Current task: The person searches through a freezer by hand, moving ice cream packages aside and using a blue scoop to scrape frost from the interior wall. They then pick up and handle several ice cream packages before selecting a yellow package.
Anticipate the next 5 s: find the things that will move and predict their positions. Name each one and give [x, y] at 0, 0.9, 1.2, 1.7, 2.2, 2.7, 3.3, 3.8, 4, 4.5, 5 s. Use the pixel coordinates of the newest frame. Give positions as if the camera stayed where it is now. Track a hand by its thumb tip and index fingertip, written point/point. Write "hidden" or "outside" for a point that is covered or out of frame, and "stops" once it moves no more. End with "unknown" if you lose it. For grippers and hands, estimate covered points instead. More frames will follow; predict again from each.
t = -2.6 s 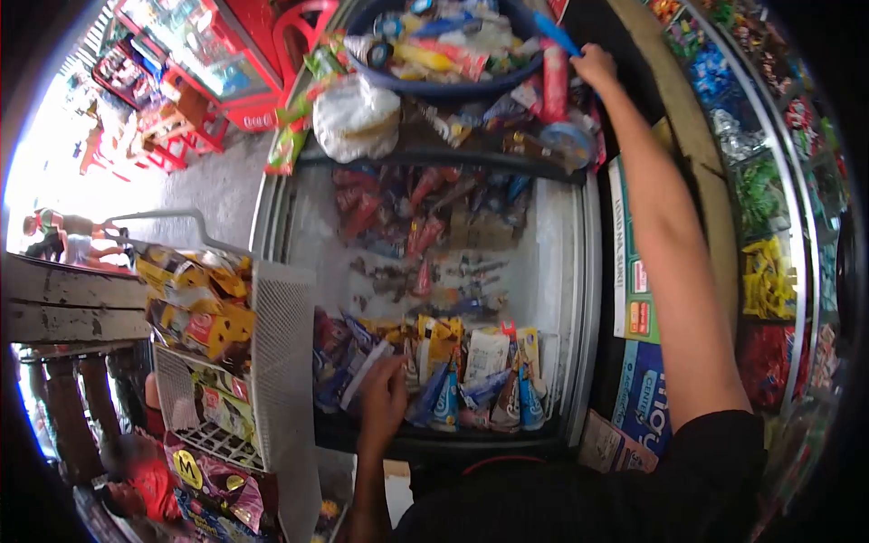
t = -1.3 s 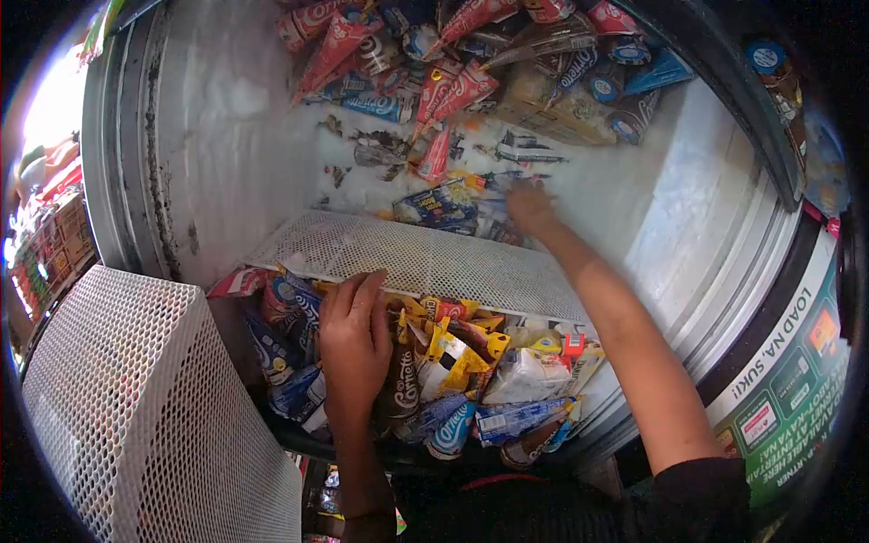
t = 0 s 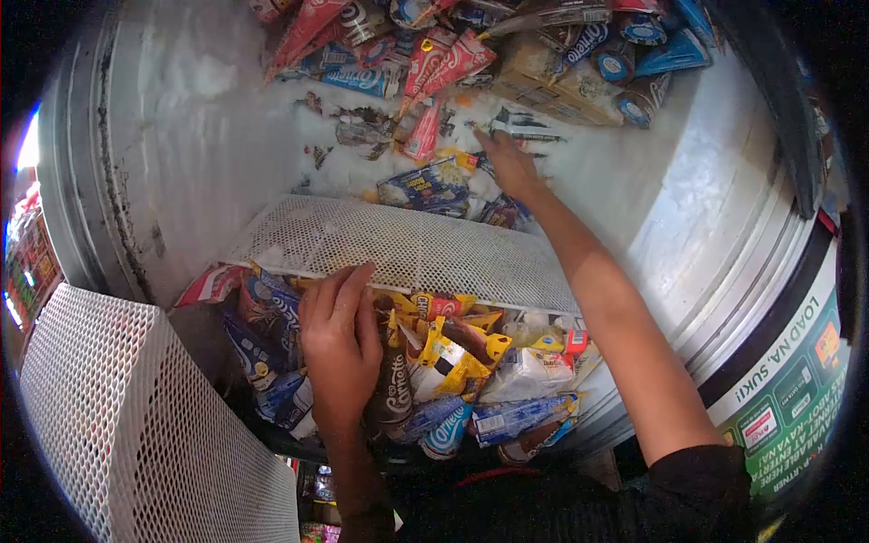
dark blue Boom Boom ice cream pack: [524, 126] [524, 126] [527, 126] [527, 128] [524, 126] [538, 132] [519, 128] [450, 207] [487, 284] [403, 239] [364, 254]
pink Rainbow Pop ice cream pack: hidden hidden hidden hidden hidden hidden hidden [535, 143] [535, 143] [530, 132] [507, 185]
left hand: [362, 300]/[367, 269] [362, 298]/[366, 268] [363, 300]/[367, 270] [364, 300]/[367, 268] [365, 300]/[369, 272] [366, 304]/[369, 274] [371, 302]/[373, 276] [410, 305]/[404, 253] [439, 298]/[424, 250] [393, 282]/[354, 273] [362, 310]/[324, 273]
right hand: [501, 166]/[482, 141] [510, 135]/[512, 146] [523, 139]/[523, 143] [523, 147]/[519, 150] [544, 123]/[533, 127] [544, 144]/[537, 143] [517, 159]/[530, 129] [482, 240]/[481, 208] [483, 233]/[465, 232] [528, 135]/[535, 136] [519, 200]/[526, 194]

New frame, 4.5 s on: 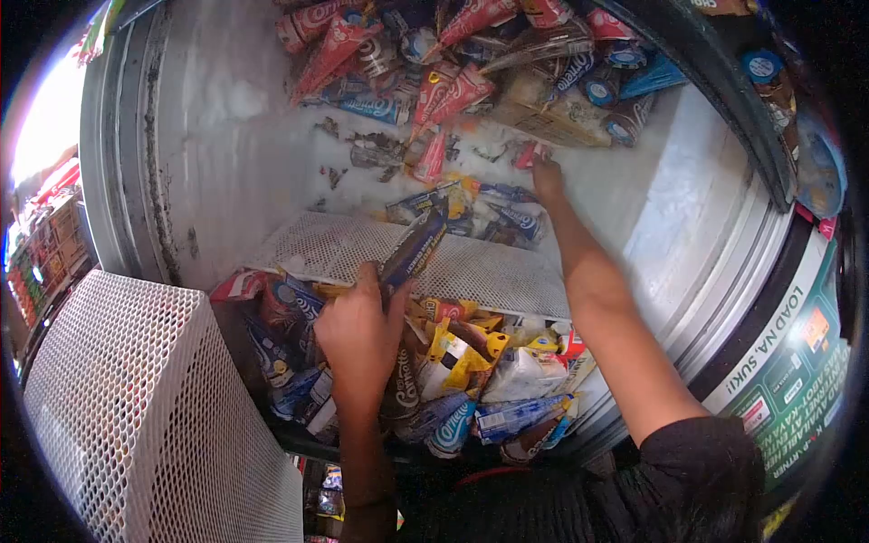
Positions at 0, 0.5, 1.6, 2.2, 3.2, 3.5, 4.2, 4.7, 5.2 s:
dark blue Boom Boom ice cream pack: [414, 248] [382, 259] [382, 246] [381, 249] [384, 242] [384, 244] [384, 262] [385, 241] [388, 236]
pink Rainbow Pop ice cream pack: [530, 155] [507, 204] [330, 244] [333, 248] [340, 238] [339, 242] [339, 254] [342, 241] [344, 233]
dark brown and yellow ice cream pack: hidden [520, 152] [520, 152] [520, 152] [520, 152] [517, 155] [485, 202] [438, 189] [438, 189]
left hand: [405, 285]/[371, 277] [380, 304]/[348, 273] [378, 286]/[380, 273] [378, 290]/[377, 274] [382, 287]/[380, 273] [380, 288]/[383, 273] [380, 295]/[383, 275] [386, 290]/[387, 273] [386, 284]/[386, 269]
right hand: [528, 158]/[534, 159] [517, 217]/[524, 212] [507, 139]/[505, 138] [520, 134]/[524, 133] [486, 149]/[488, 152] [482, 156]/[485, 158] [515, 234]/[515, 237] [494, 153]/[501, 142] [494, 170]/[496, 169]

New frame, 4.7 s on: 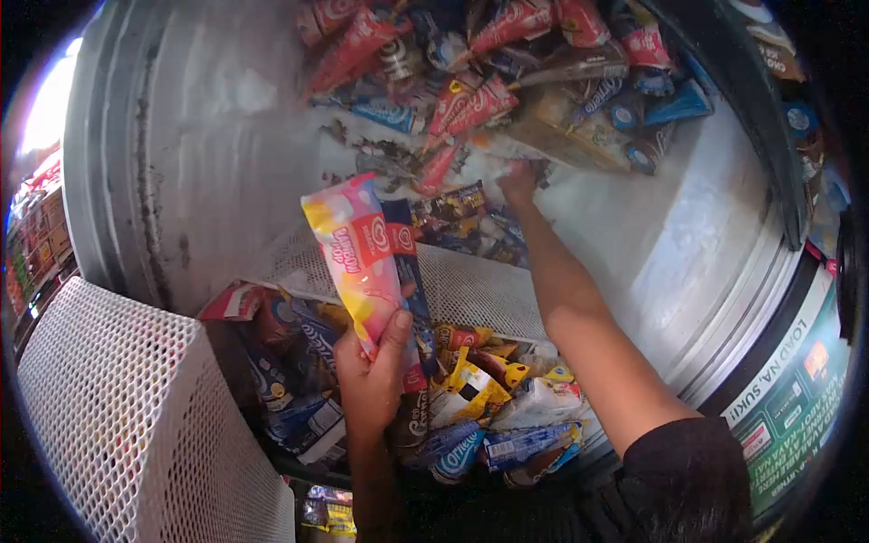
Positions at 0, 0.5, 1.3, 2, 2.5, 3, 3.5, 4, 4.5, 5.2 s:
dark blue Boom Boom ice cream pack: [405, 265] [408, 259] [413, 263] [417, 258] [418, 261] [418, 265] [417, 263] [421, 259] [422, 262] [311, 289]
pink Rainbow Pop ice cream pack: [360, 263] [359, 259] [368, 260] [375, 256] [373, 254] [375, 255] [371, 253] [372, 249] [377, 251] [248, 330]
yellow ice cream pack: hidden hidden hidden hidden hidden hidden hidden hidden [485, 200] [511, 218]
blue and white ice cream pack: hidden hidden [510, 221] [510, 221] [510, 221] [494, 231] [508, 228] [485, 208] [522, 170] [522, 170]
left hand: [404, 319]/[403, 299] [404, 313]/[403, 294] [407, 312]/[407, 295] [411, 310]/[410, 296] [410, 307]/[408, 289] [413, 306]/[414, 288] [410, 307]/[410, 290] [412, 301]/[409, 285] [414, 302]/[413, 286] [326, 370]/[308, 330]
right hand: [505, 169]/[512, 159] [503, 187]/[505, 185] [508, 167]/[519, 162] [514, 173]/[518, 173] [517, 192]/[523, 185] [513, 239]/[520, 236] [530, 213]/[534, 207] [459, 230]/[465, 219] [539, 229]/[532, 223] [529, 237]/[523, 224]

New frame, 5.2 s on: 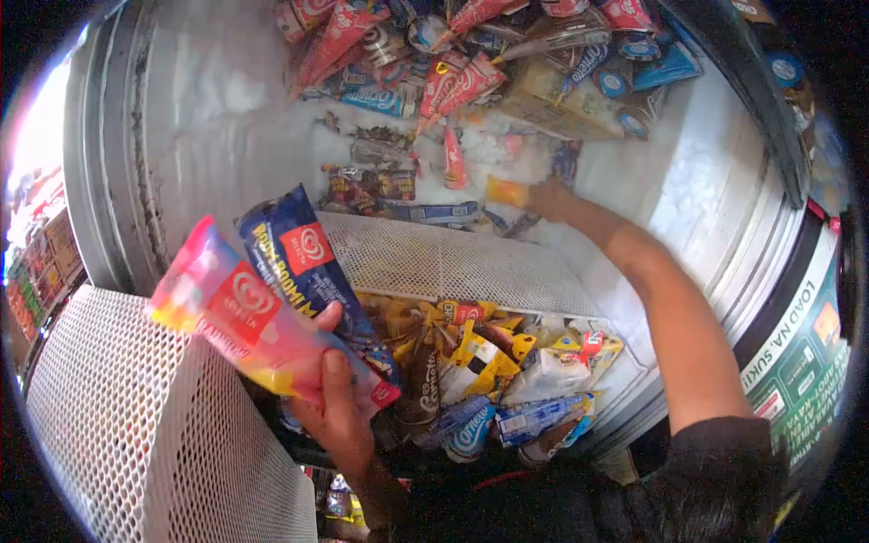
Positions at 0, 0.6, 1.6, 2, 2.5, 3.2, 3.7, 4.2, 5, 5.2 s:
dark blue Boom Boom ice cream pack: [310, 271] [325, 278] [314, 292] [321, 282] [375, 356] hidden hidden hidden hidden hidden
pink Rainbow Pop ice cream pack: [251, 316] [291, 319] [280, 365] [285, 333] [321, 332] hidden hidden hidden hidden hidden
yellow ice cream pack: [509, 193] [545, 227] [545, 227] [545, 227] [545, 227] hidden hidden hidden hidden hidden
left hand: [328, 348]/[311, 313] [353, 346]/[321, 315] [360, 362]/[337, 341] [354, 349]/[333, 324] [391, 414]/[379, 377] unknown
right hand: [530, 211]/[524, 199] [405, 186]/[396, 177] [456, 230]/[450, 218] [498, 207]/[493, 205] [551, 151]/[545, 181] [650, 272]/[656, 246] [646, 280]/[651, 262] [698, 274]/[697, 230] [750, 440]/[748, 392] [768, 422]/[764, 409]

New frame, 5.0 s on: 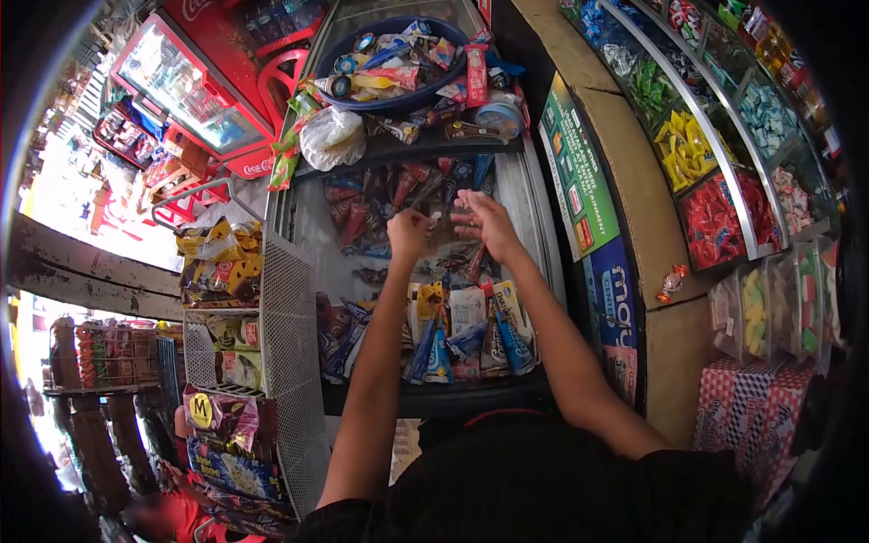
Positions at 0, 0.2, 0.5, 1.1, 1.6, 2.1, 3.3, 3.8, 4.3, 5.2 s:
left hand: [431, 217]/[426, 217] [419, 217]/[421, 211] [431, 218]/[428, 217] [438, 200]/[437, 205] [407, 209]/[420, 215] [432, 217]/[427, 210] [380, 475]/[418, 418] unknown
right hand: [474, 195]/[461, 194] [498, 188]/[478, 188] [506, 189]/[490, 186] [484, 197]/[460, 199] [480, 201]/[463, 210] [471, 206]/[456, 211] outside unknown

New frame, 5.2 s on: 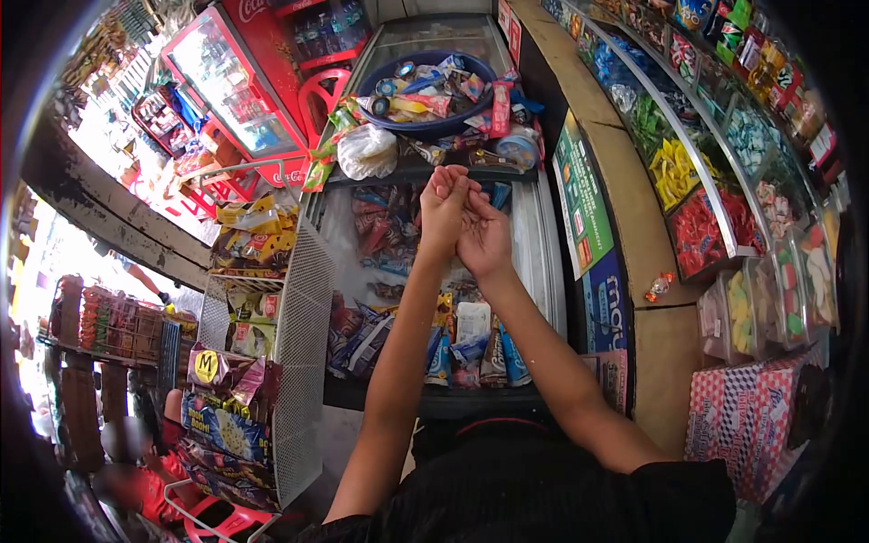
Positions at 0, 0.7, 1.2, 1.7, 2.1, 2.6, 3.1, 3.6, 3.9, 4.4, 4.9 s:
left hand: [464, 176]/[464, 169] [463, 218]/[461, 217] [385, 275]/[382, 272] [372, 268]/[372, 268] [387, 266]/[384, 267] [390, 319]/[390, 320] [374, 336]/[382, 330] [389, 341]/[391, 341] [395, 341]/[397, 341] [404, 341]/[406, 342] [437, 339]/[441, 343]
right hand: [475, 190]/[452, 171] [466, 230]/[456, 218] [472, 218]/[484, 221] [469, 205]/[477, 206] [474, 204]/[477, 201] [476, 200]/[486, 201] [469, 204]/[481, 205] [479, 212]/[494, 216] [472, 206]/[482, 206] [474, 212]/[472, 207] [474, 217]/[475, 213]

